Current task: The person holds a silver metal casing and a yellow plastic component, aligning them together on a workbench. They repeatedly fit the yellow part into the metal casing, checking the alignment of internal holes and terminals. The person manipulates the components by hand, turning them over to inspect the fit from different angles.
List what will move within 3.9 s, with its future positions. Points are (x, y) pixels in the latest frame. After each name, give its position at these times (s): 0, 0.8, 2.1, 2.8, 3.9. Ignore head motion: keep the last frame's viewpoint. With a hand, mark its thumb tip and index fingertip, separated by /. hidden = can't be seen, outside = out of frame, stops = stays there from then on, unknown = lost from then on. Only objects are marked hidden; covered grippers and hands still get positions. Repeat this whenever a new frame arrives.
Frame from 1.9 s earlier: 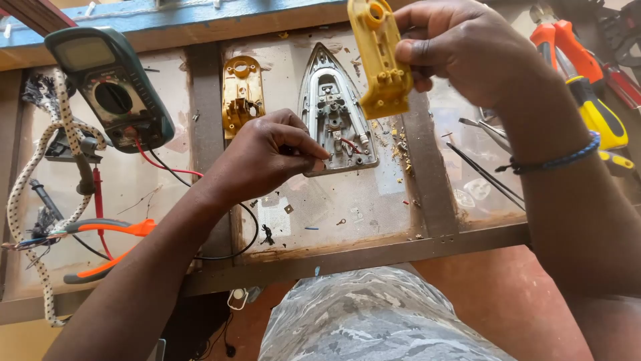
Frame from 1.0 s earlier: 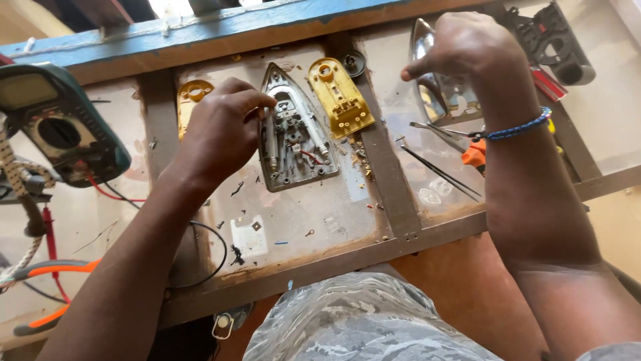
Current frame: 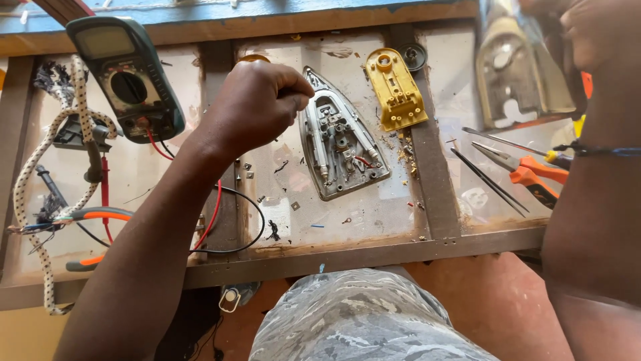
shiny silver metal iron casing: (519, 68) (345, 128) (341, 134) stops
left hand: (304, 99)/(312, 96) (318, 90)/(321, 86) (304, 95)/(312, 77) (302, 93)/(308, 68) (319, 109)/(310, 99)
right hand: (590, 30)/(599, 33) (337, 77)/(328, 66) (325, 84)/(316, 71) (324, 84)/(317, 71) (335, 103)/(322, 79)

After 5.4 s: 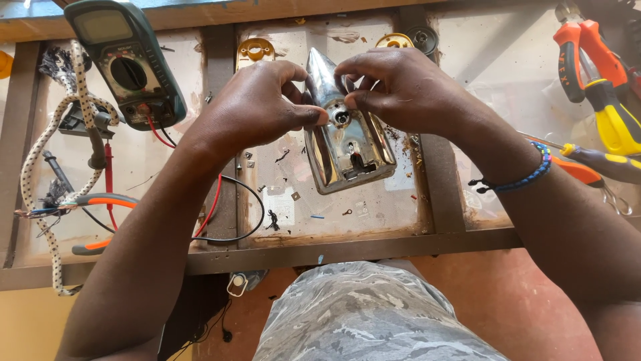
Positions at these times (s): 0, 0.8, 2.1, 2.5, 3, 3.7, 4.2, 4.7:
shiny silver metal iron casing: (347, 128) (345, 130) (343, 129) (342, 128) (339, 123) (304, 41) (312, 52) (310, 54)
left hand: (328, 119)/(315, 104) (328, 123)/(316, 105) (326, 122)/(314, 114) (324, 123)/(315, 109) (320, 78)/(326, 93) outside (244, 13)/(260, 15) (244, 16)/(262, 17)
right hand: (348, 101)/(336, 76) (341, 112)/(333, 84) (340, 99)/(340, 97) (346, 111)/(338, 82) (347, 94)/(344, 80) (343, 124)/(352, 113) (338, 136)/(348, 128) (342, 131)/(335, 122)

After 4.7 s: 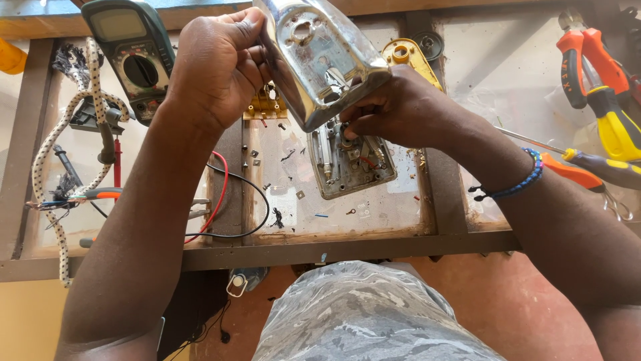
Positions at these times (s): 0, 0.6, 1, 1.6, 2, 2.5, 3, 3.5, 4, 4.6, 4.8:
shiny silver metal iron casing: (320, 56) (321, 77) (338, 94) (350, 132) (351, 135) (353, 138) (354, 132) (352, 131) (348, 125) (350, 131) (350, 133)
left hand: (258, 18)/(276, 19) (275, 32)/(283, 43) (296, 49)/(313, 51) (322, 89)/(321, 111) (323, 94)/(319, 119) (325, 98)/(321, 119) (328, 90)/(323, 114) (323, 92)/(315, 117) (319, 83)/(315, 102) (325, 94)/(319, 110) (326, 95)/(321, 109)
right hand: (350, 132)/(343, 123) (347, 129)/(337, 121) (377, 58)/(361, 58) (359, 123)/(349, 91) (360, 122)/(350, 94) (364, 125)/(347, 95) (370, 115)/(351, 91) (365, 112)/(346, 90) (363, 103)/(346, 75) (364, 119)/(351, 84) (364, 124)/(352, 90)

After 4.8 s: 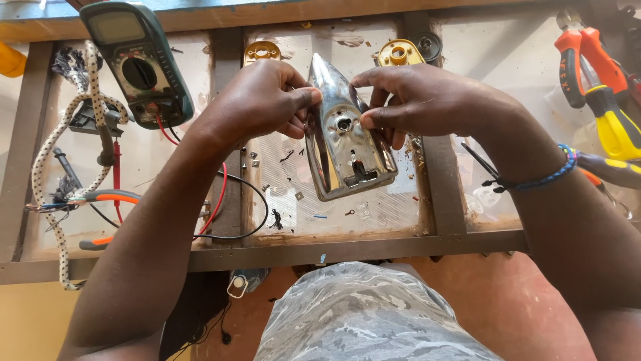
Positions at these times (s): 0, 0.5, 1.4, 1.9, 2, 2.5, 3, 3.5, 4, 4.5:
left hand: (322, 96)/(318, 110) (338, 141)/(305, 132) (334, 145)/(322, 109) (329, 140)/(322, 121) (329, 139)/(322, 121) (340, 129)/(317, 102) (344, 137)/(326, 90) (346, 131)/(323, 96) (342, 138)/(328, 84) (337, 205)/(324, 90)
right hand: (360, 125)/(348, 91) (359, 134)/(351, 108) (358, 115)/(360, 93) (358, 107)/(355, 89) (357, 109)/(356, 90) (356, 105)/(359, 92) (346, 94)/(336, 55) (335, 79)/(326, 55) (349, 99)/(329, 66) (364, 147)/(320, 79)

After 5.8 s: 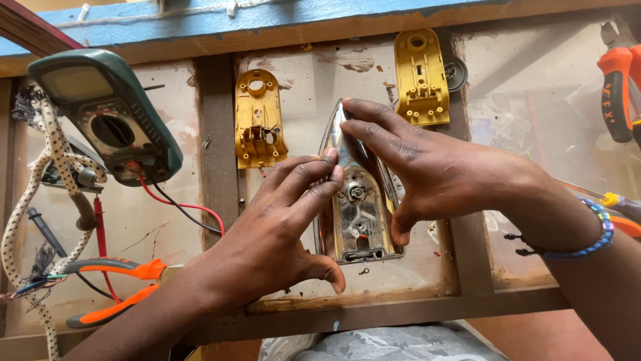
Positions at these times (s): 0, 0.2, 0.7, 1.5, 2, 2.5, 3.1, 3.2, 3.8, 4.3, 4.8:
yellow plastic component: (422, 77) (422, 77) (422, 77) (422, 77) (422, 77) (422, 77) (413, 73) (406, 77) (407, 119) (408, 191) (405, 187)
shiny silver metal iron casing: (359, 193) (361, 193) (359, 191) (363, 194) (359, 201) (361, 201) stops
left hand: (347, 289)/(343, 172) (348, 287)/(345, 176) (345, 281)/(348, 173) (351, 288)/(350, 174) (336, 214)/(353, 191) (338, 208)/(370, 168) (340, 204)/(365, 164) (337, 203)/(365, 163) (337, 204)/(364, 161) (342, 210)/(364, 159) (339, 209)/(365, 158)
right hand: (396, 245)/(343, 125) (396, 237)/(341, 128) (393, 214)/(359, 132) (371, 185)/(372, 153) (368, 191)/(371, 156) (381, 137)/(396, 136) (387, 131)/(440, 82) (381, 136)/(429, 92) (378, 162)/(417, 68) (393, 240)/(388, 140) (390, 230)/(383, 146)

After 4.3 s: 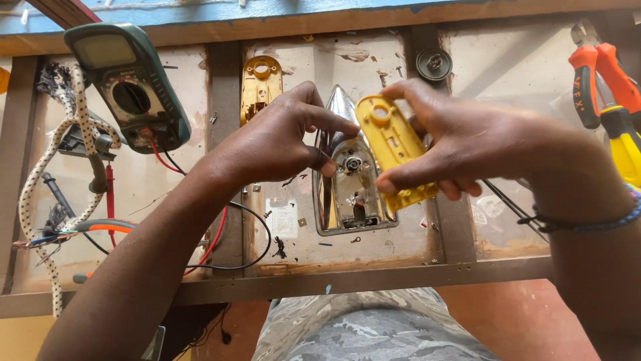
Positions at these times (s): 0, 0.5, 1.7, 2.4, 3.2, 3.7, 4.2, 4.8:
yellow plastic component: (395, 150) (392, 148) (356, 186) (381, 131) (362, 165) (361, 167) (358, 182) (356, 184)
shiny silver metal iron casing: (351, 172) (352, 172) (330, 170) (353, 186) (329, 177) (327, 179) (325, 169) (323, 167)
left hand: (336, 173)/(357, 128) (333, 174)/(358, 128) (332, 168)/(355, 135) (305, 165)/(365, 147) (328, 159)/(349, 119) (327, 159)/(350, 130) (314, 150)/(354, 123) (311, 145)/(353, 120)
right hand: (381, 190)/(378, 109) (378, 181)/(374, 115) (372, 207)/(349, 143) (411, 141)/(388, 90) (392, 168)/(358, 117) (388, 171)/(351, 120) (378, 188)/(352, 136) (371, 176)/(354, 152)

